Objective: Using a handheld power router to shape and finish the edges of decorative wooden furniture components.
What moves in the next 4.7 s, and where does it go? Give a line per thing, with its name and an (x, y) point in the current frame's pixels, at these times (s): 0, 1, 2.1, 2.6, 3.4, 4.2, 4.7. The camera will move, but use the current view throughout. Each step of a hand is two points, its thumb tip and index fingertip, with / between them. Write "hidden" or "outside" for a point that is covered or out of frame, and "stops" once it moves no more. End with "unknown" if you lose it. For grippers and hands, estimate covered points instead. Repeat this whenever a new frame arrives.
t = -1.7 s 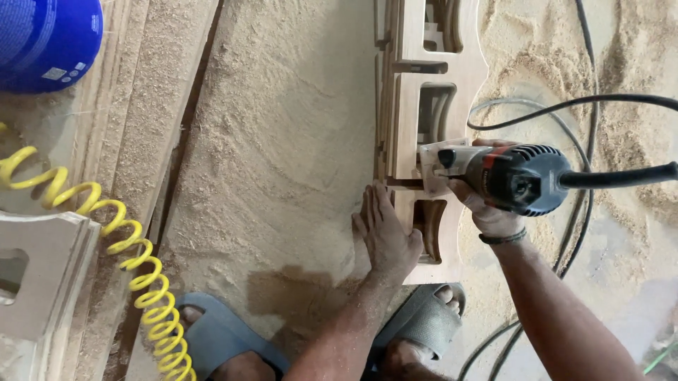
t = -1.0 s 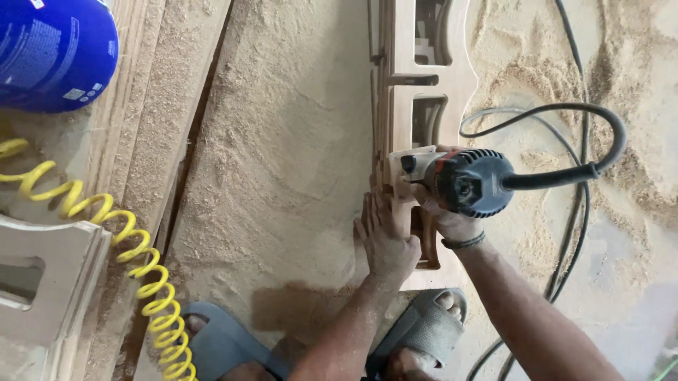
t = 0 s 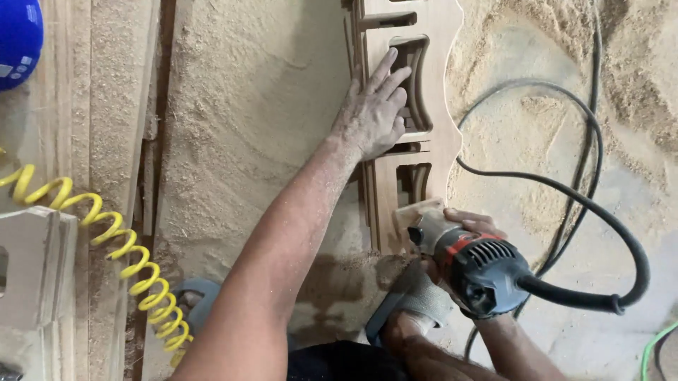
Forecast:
handheld trim router: (469, 265) (441, 267) (428, 197) (431, 177) (471, 177) (464, 234) (473, 260)
left hand: (399, 120)/(398, 109) (386, 102)/(400, 63) (405, 85)/(404, 58) (398, 94)/(407, 66) (389, 101)/(405, 70) (389, 101)/(405, 73) (387, 101)/(403, 75)
right hand: (427, 264)/(465, 223) (399, 273)/(436, 224) (384, 203)/(427, 157) (384, 180)/(429, 136) (423, 177)/(470, 139) (419, 235)/(461, 194) (425, 260)/(468, 219)

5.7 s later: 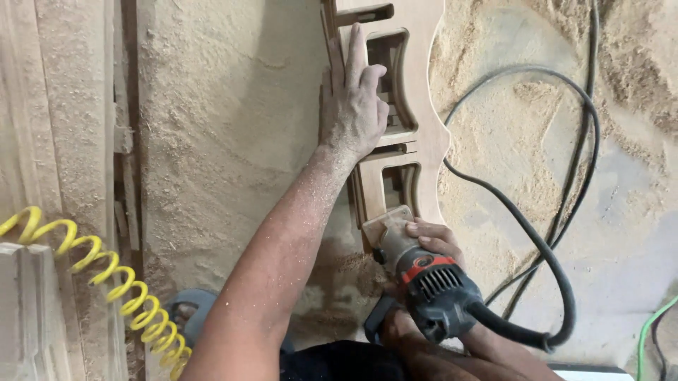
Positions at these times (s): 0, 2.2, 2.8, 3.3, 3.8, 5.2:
handheld trim router: (427, 278) hidden hidden (567, 273) (555, 282) (616, 261)
scalloped wooden panel with cutouts: (394, 83) hidden outside outside stops
scalloped wooden panel with cutouts: hidden hidden (385, 102) (385, 102) (391, 90) (347, 19)

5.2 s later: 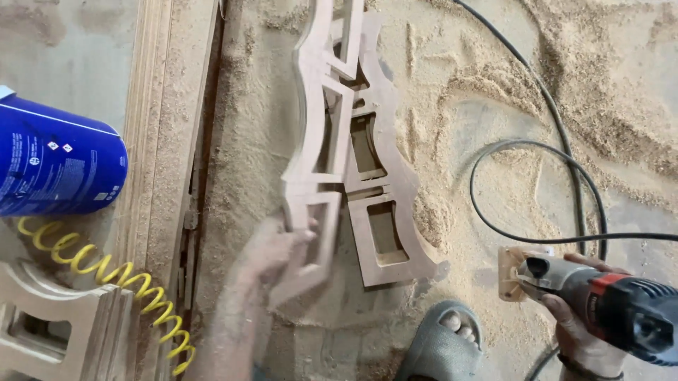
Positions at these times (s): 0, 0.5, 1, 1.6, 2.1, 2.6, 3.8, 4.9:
handheld trim router: (604, 302) (641, 304) (651, 306) (631, 298) (514, 306) (457, 296) (442, 291) (424, 257)
scalloped wooden panel with cutouts: (323, 129) (307, 201) (354, 135) (357, 127) (371, 139) (375, 148) stops
left hand: (309, 240)/(311, 223) (231, 193)/(183, 175) (334, 96)/(310, 50) (376, 189)/(370, 174) (382, 201)/(371, 171) (388, 195)/(369, 170) (386, 194)/(369, 170) (371, 189)/(370, 170)
right hand: (546, 301)/(595, 265) (631, 317)/(636, 290) (621, 301)/(648, 277) (577, 299)/(632, 268) (468, 309)/(518, 273) (418, 295)/(455, 264) (411, 290)/(439, 259) (397, 262)/(417, 225)

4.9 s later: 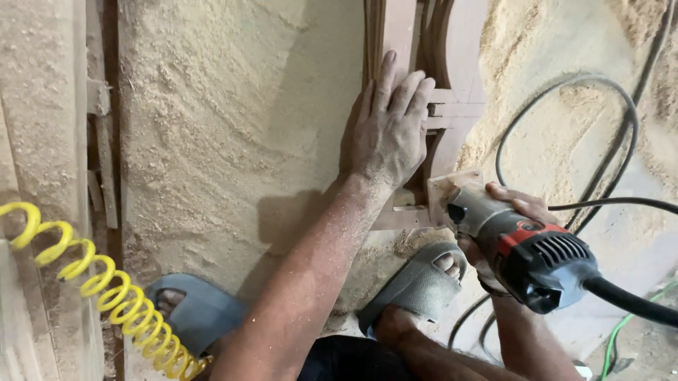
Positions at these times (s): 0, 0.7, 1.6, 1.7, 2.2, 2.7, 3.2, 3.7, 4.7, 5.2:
handheld trim router: (519, 249) (552, 164) (577, 108) (567, 89) outside outside outside outside outside outside
left hand: (425, 112)/(431, 79) (426, 114)/(433, 84) (432, 116)/(432, 84) (429, 118)/(430, 85) (440, 112)/(441, 76) (443, 114)/(438, 78) (443, 114)/(440, 76) (450, 110)/(439, 77) (450, 100)/(440, 71) (445, 108)/(436, 76)
right hand: (465, 239)/(519, 202) (476, 147)/(550, 118) (495, 115)/(572, 51) (491, 102)/(566, 34) outside outside outside outside outside outside

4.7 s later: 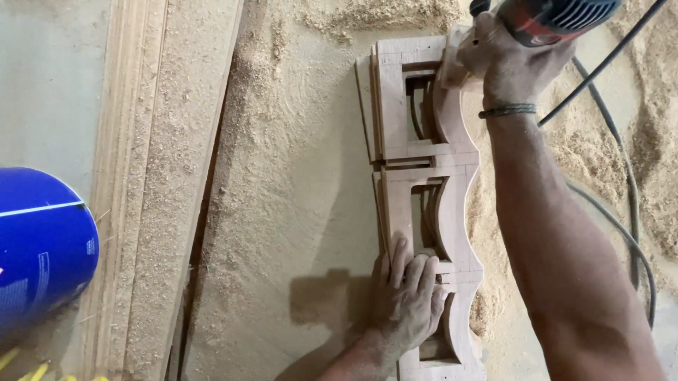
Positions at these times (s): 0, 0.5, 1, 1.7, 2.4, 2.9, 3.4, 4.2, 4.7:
handheld trim router: (535, 16) (530, 9) (536, 43) (545, 104) outside outside outside outside (452, 379)
left hand: (443, 289)/(433, 259) (442, 289)/(432, 260) (445, 292)/(434, 261) (448, 300)/(434, 260) (402, 281)/(414, 237) (390, 308)/(409, 234) (395, 305)/(410, 233) (385, 278)/(409, 235) (385, 241)/(413, 233)
right hand: (483, 21)/(529, 10) outside unknown

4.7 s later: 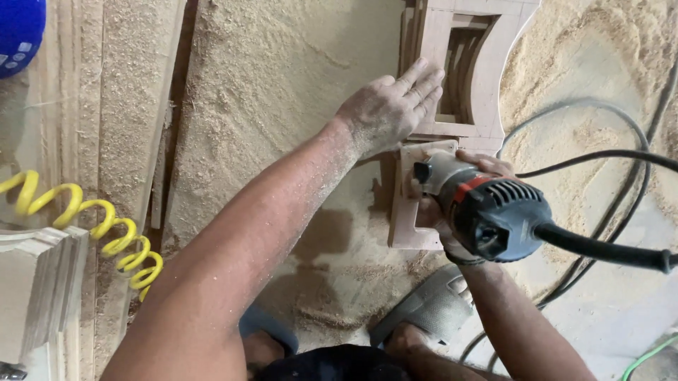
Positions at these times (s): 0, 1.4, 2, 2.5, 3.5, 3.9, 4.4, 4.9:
handheld trim router: (477, 206) (523, 200) (514, 196) (529, 194) (507, 282) (499, 282) (461, 281) (472, 228)
left hand: (407, 94)/(441, 87) (415, 161)/(438, 85) (405, 165)/(438, 86) (405, 167)/(438, 86) (407, 169)/(435, 85) (409, 169)/(434, 84) (405, 170)/(436, 85) (395, 150)/(437, 89)
right hand: (423, 207)/(484, 168) (467, 187)/(520, 158) (460, 185)/(513, 154) (470, 184)/(529, 155) (452, 274)/(512, 243) (447, 272)/(502, 242) (415, 275)/(468, 235) (422, 226)/(475, 183)

